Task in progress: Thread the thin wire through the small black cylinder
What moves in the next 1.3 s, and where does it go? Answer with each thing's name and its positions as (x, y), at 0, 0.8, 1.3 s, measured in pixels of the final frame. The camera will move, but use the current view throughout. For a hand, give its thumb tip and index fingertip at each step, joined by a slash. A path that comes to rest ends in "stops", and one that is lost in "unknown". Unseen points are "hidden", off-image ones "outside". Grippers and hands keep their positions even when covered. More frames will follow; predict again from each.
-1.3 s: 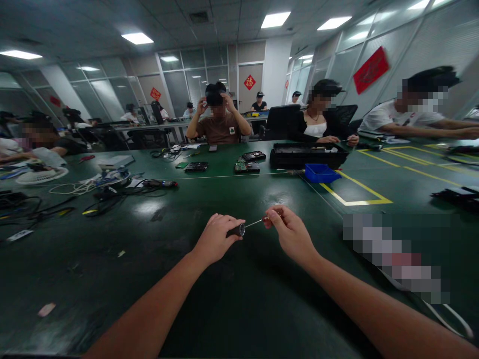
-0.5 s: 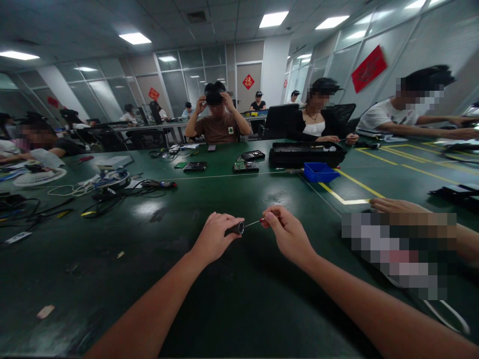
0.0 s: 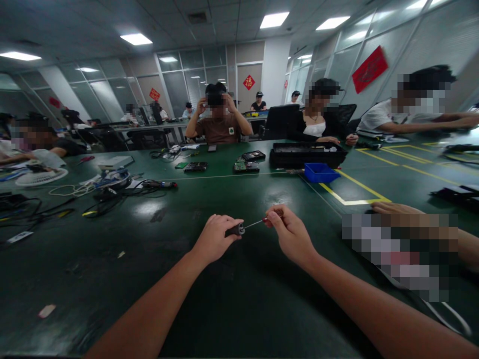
small black cylinder with silver rim: (235, 230) (222, 219) hidden
left hand: (239, 235)/(244, 221) (234, 217)/(233, 217) (244, 240)/(244, 235)

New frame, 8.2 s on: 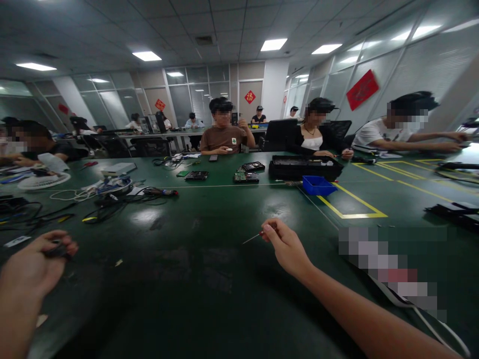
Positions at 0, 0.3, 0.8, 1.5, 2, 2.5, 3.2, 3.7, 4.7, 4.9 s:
small black cylinder with silver rim: hidden (173, 222) (238, 241) (232, 235) stops
thin red-handled screwdriver: (261, 233) (262, 233) (261, 244) (260, 229) stops

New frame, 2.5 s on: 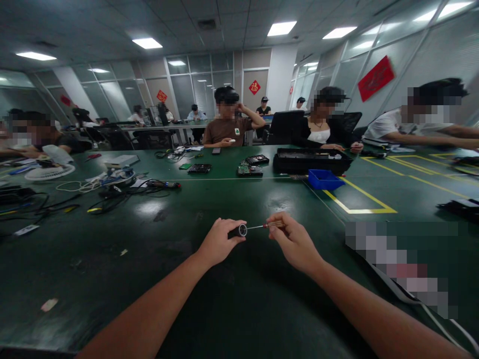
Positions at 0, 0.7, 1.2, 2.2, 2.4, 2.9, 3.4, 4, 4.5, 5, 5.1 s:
small black cylinder with silver rim: (237, 231) (239, 230) (238, 230) (237, 229) (237, 230) (238, 230) (237, 230) (238, 230) (239, 233) (232, 223) (229, 221)
left hand: (244, 237)/(247, 224) (245, 236)/(250, 223) (245, 236)/(249, 222) (243, 235)/(246, 220) (243, 235)/(247, 221) (243, 236)/(248, 222) (242, 235)/(248, 221) (242, 237)/(247, 222) (243, 239)/(248, 225) (238, 228)/(239, 216) (236, 225)/(236, 211)
right hand: (269, 224)/(266, 224) (276, 212)/(272, 218) (273, 217)/(269, 222) (273, 219)/(269, 221) (271, 221)/(267, 223) (270, 219)/(267, 222) (270, 220)/(266, 222) (273, 215)/(269, 219) (271, 220)/(268, 221) (275, 216)/(272, 220) (275, 215)/(272, 220)

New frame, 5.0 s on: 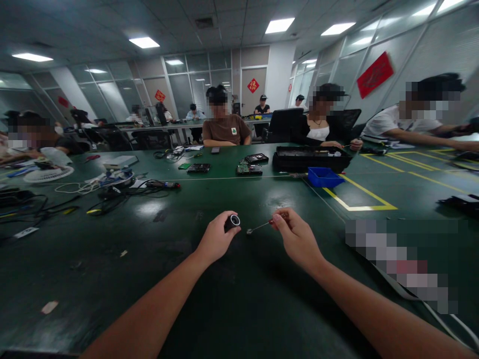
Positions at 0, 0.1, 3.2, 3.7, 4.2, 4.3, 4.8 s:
small black cylinder with silver rim: (232, 222) (229, 220) hidden (76, 244) (219, 221) (232, 221) (234, 229)
small round cap: (249, 231) (249, 231) hidden hidden (221, 218) (234, 218) (238, 228)

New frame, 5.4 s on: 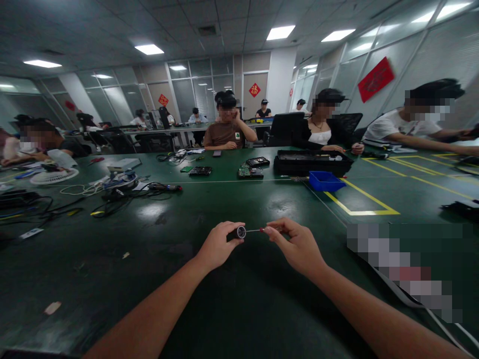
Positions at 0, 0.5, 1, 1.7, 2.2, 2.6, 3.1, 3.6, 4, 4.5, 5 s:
small black cylinder with silver rim: (237, 233) (238, 234) (239, 234) (238, 233) (238, 233) (238, 234) (237, 233) (239, 235) (235, 227) (232, 221) hidden
thin red-handled screwdriver: (263, 229) (266, 227) (270, 225) (265, 228) (265, 229) (264, 228) (265, 227) (268, 228) (275, 224) stops
left hand: (241, 239)/(246, 225) (243, 240)/(248, 225) (244, 240)/(250, 226) (242, 239)/(248, 225) (241, 238)/(248, 225) (242, 239)/(248, 225) (241, 238)/(248, 225) (243, 241)/(249, 227) (241, 233)/(242, 220) (244, 223)/(241, 223) (247, 235)/(245, 232)
right hand: (266, 228)/(265, 228) (271, 222)/(268, 221) (278, 214)/(272, 220) (269, 223)/(265, 225) (269, 223)/(264, 225) (268, 223)/(264, 225) (270, 222)/(265, 224) (274, 222)/(270, 225) (280, 218)/(277, 222) stops

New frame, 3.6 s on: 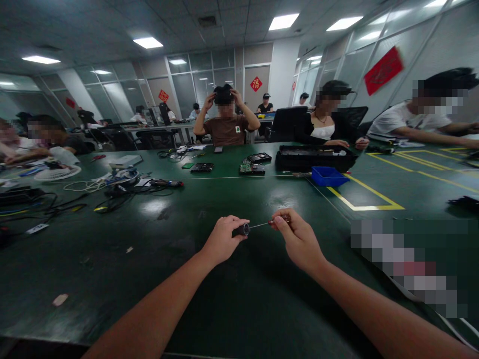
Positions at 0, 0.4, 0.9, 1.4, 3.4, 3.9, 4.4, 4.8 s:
small black cylinder with silver rim: (241, 230) (236, 222) (234, 216) hidden hidden hidden (102, 235) (221, 216)
left hand: (245, 236)/(251, 222) (243, 228)/(244, 216) (246, 219)/(242, 219) (249, 230)/(247, 228) unknown
right hand: (276, 217)/(272, 220) (282, 213)/(279, 217) (284, 211)/(280, 215) (282, 213)/(279, 217) (275, 218)/(271, 221) stops

